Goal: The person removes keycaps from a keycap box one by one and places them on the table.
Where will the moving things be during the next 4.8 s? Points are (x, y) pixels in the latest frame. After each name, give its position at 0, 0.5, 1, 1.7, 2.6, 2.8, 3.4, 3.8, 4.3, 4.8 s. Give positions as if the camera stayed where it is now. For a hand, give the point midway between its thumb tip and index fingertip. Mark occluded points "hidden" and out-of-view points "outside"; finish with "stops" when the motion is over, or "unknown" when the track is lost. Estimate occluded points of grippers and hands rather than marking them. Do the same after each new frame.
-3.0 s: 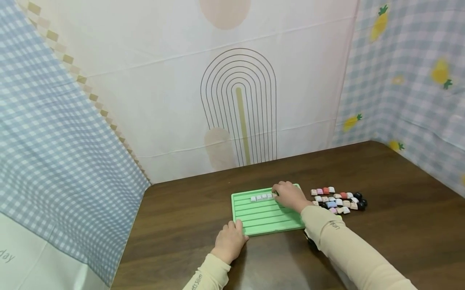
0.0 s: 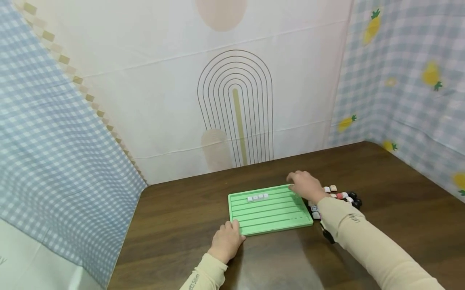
white keycap: (266, 196) (265, 196) (265, 196) (312, 171) (338, 186) stops
right hand: (289, 184) (266, 196) (266, 196) (311, 171) (338, 185) (338, 185) (307, 178) (267, 192) (261, 195) (263, 193)

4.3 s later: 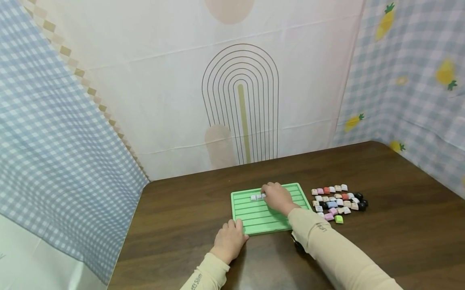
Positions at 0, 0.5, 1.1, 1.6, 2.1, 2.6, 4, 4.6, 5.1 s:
white keycap: (263, 196) (264, 195) (322, 173) (350, 186) (348, 185) hidden (349, 187) stops
white keycap: (259, 197) (259, 197) (259, 197) (259, 197) (259, 197) (259, 197) (259, 195) (312, 173) (356, 182)
right hand: (265, 195) (267, 192) (321, 173) (351, 184) (350, 183) (318, 173) (260, 194) (311, 173) (358, 182)

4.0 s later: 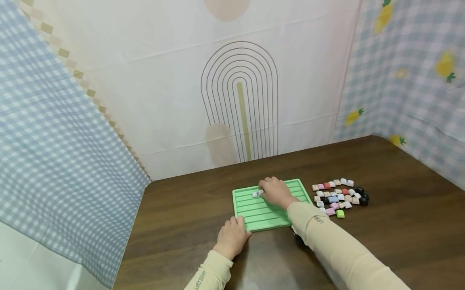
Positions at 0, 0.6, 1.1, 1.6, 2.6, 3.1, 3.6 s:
white keycap: (260, 193) (313, 169) (357, 177) (357, 180) (356, 185) stops
right hand: (262, 191) (312, 169) (359, 178) unknown

